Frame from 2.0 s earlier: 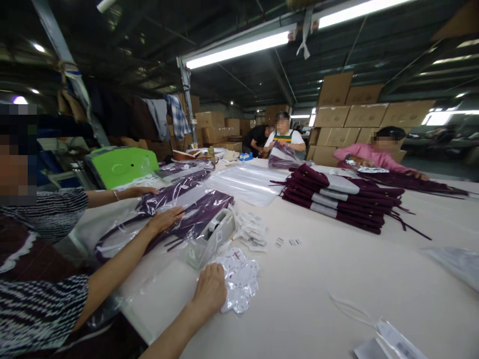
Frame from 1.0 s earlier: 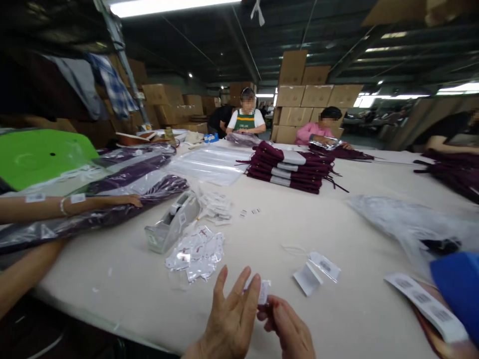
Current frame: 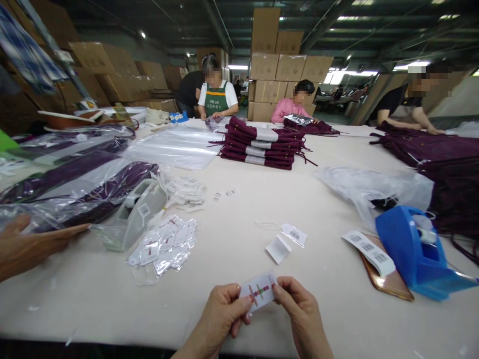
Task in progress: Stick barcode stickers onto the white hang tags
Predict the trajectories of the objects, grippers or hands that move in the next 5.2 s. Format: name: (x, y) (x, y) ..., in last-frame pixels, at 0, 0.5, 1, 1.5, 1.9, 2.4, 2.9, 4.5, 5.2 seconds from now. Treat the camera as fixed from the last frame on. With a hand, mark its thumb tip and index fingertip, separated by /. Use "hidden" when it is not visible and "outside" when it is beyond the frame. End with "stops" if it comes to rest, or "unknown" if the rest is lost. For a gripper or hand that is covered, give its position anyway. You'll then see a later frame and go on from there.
white hang tag with clear plastic cover: (259, 292) (272, 324) (269, 301) (272, 298) (270, 298) (262, 292) stops
folded white sticker backing strip: (278, 249) (278, 249) (278, 249) (278, 249) (278, 249) (278, 249) (278, 249) (286, 335) outside
left hand: (256, 296)/(254, 310) (261, 317)/(258, 334) (262, 310)/(253, 325) (268, 299)/(262, 306) (256, 293)/(249, 309) (229, 283)/(230, 278) (249, 302)/(257, 294) (300, 338)/(298, 333) (296, 355)/outside
right hand: (274, 287)/(272, 292) (285, 305)/(280, 294) (279, 289)/(276, 294) (267, 299)/(264, 303) (285, 288)/(281, 296) (274, 283)/(274, 295) (281, 276)/(283, 279) (313, 356)/(305, 334) (296, 349)/(288, 335)

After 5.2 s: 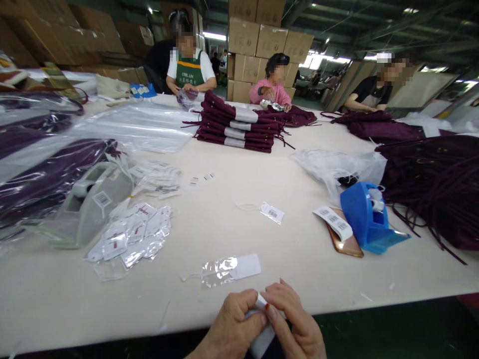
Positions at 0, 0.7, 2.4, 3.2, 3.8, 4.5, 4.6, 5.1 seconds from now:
folded white sticker backing strip: (261, 327) (259, 329) (254, 347) hidden hidden hidden hidden hidden
barcode sticker: hidden hidden (249, 350) (240, 300) (247, 266) stops
left hand: (271, 316)/(266, 323) (268, 325)/(258, 332) (195, 349)/(200, 352) (224, 296)/(227, 293) (234, 280)/(239, 287) (238, 284)/(246, 272) (237, 285)/(245, 273) (235, 284)/(244, 276)
right hand: (271, 311)/(264, 301) (270, 306)/(264, 311) (261, 352)/(249, 283) unknown

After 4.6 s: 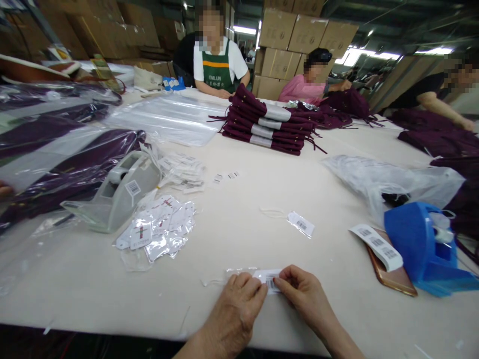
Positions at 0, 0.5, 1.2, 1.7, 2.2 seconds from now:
white hang tag with clear plastic cover: (268, 280) (270, 280) (268, 286) (246, 290) (247, 292)
barcode sticker: (272, 283) (277, 291) (285, 302) (258, 311) (263, 311)
left hand: (261, 302)/(270, 288) (257, 300)/(268, 292) (239, 288)/(241, 263) (212, 284)/(216, 264) (209, 276)/(206, 281)
right hand: (274, 277)/(279, 286) (272, 303)/(266, 281) (273, 298)/(279, 274) (258, 291)/(263, 268) (249, 289)/(247, 266)

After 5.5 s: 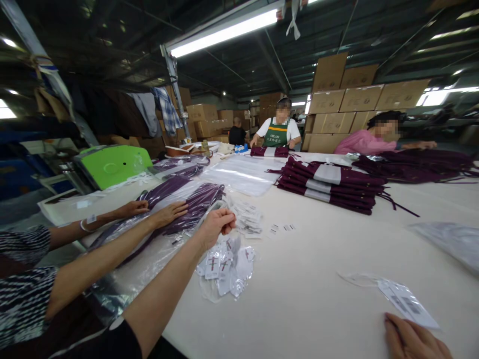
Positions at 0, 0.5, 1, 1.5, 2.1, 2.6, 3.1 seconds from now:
white hang tag with clear plastic cover: (233, 244) (276, 278) (334, 315) outside outside outside outside
left hand: (236, 216)/(233, 220) (282, 239)/(282, 248) outside outside outside outside unknown

